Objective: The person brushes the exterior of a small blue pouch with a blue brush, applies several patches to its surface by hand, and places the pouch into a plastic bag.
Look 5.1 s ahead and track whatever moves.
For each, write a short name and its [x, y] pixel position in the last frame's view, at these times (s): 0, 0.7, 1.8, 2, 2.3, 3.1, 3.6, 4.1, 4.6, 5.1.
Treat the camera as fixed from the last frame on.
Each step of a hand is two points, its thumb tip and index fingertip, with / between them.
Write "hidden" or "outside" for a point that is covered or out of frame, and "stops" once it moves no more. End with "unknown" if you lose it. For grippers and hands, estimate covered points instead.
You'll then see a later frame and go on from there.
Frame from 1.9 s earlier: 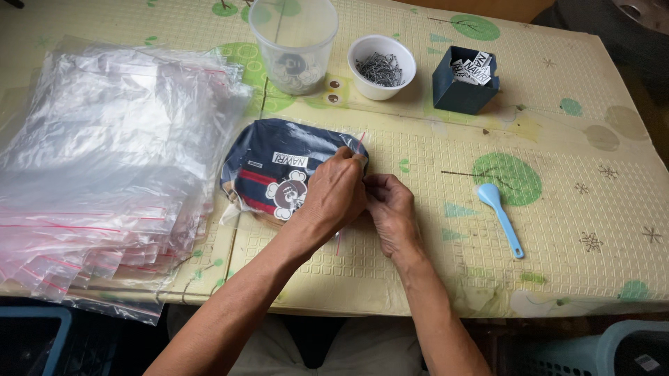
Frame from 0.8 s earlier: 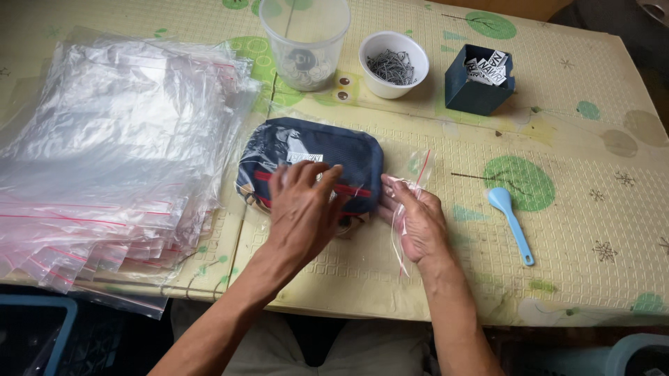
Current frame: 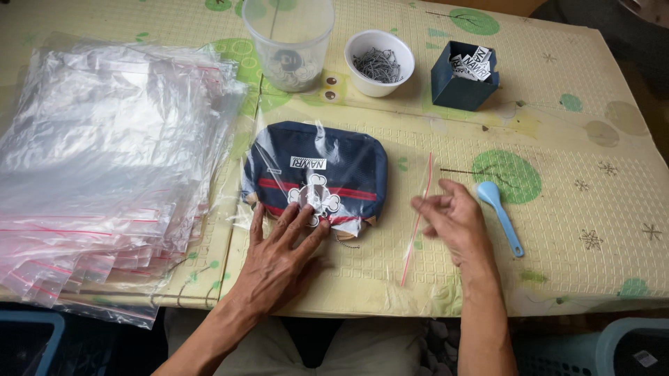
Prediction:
clear zip bag with red seal: [330, 196] [323, 189] [319, 190] [318, 191] [317, 190] [318, 188] stops
left hand: [329, 260]/[329, 221] [386, 158]/[385, 138] [408, 134]/[406, 135] [409, 134]/[403, 135] [408, 138]/[403, 137] [413, 130]/[409, 133] [413, 124]/[408, 129] stops
right hand: [418, 199]/[440, 179] [420, 151]/[427, 147] [414, 138]/[412, 136] [415, 134]/[412, 137] [411, 133]/[409, 138] [409, 134]/[412, 134] [410, 137]/[411, 137] [411, 135]/[411, 137] [410, 132]/[410, 133] [406, 128]/[407, 128]

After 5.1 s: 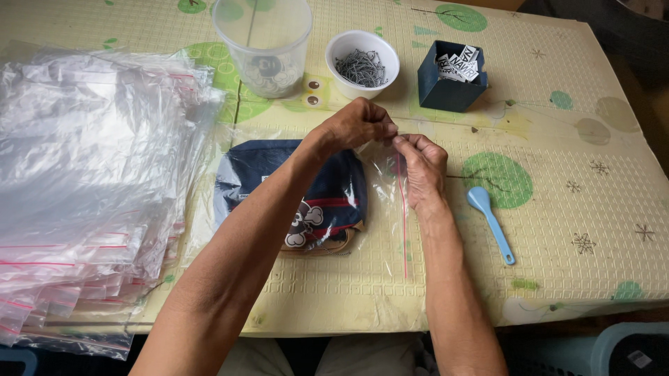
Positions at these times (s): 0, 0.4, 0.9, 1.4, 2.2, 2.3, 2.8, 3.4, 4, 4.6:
right hand: [392, 142]/[392, 141] [392, 146]/[392, 146] [389, 147]/[390, 146] [387, 147]/[389, 144] [391, 146]/[391, 146] [393, 147]/[392, 147] [392, 147]/[390, 148] [388, 157]/[391, 154] [408, 259]/[417, 247] [411, 272]/[419, 264]

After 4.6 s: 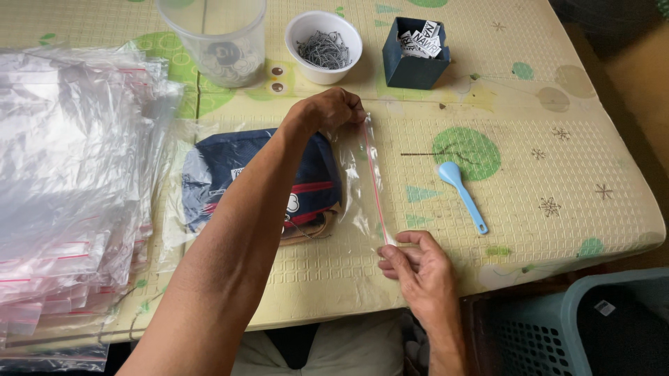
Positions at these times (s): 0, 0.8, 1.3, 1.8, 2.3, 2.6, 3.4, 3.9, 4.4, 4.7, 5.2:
right hand: [386, 248]/[395, 240] [360, 125]/[358, 129] [363, 145]/[361, 150] [370, 177]/[369, 182] [371, 211]/[367, 217] [378, 232]/[373, 239] [400, 188]/[401, 192] [374, 140]/[373, 144] [374, 149]/[370, 152] [373, 147]/[370, 151] [366, 131]/[361, 135]

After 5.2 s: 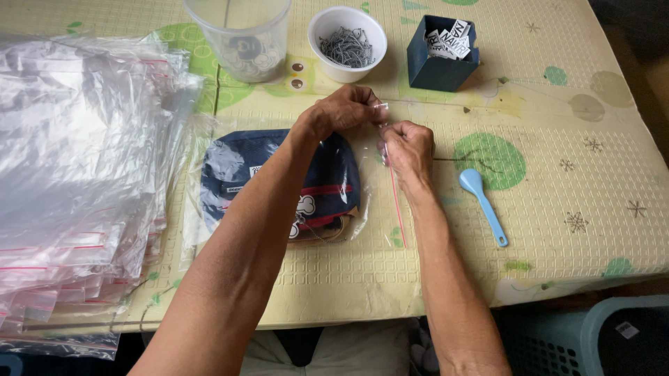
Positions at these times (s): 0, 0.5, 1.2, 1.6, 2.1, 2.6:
left hand: [387, 109]/[381, 117] [384, 124]/[381, 123] [381, 126]/[384, 123] [378, 127]/[383, 122] [367, 122]/[382, 125] [381, 115]/[378, 123]
right hand: [382, 133]/[377, 137] [387, 165]/[383, 170] [390, 206]/[386, 213] [391, 230]/[387, 237] [398, 248]/[392, 261] [404, 251]/[396, 260]

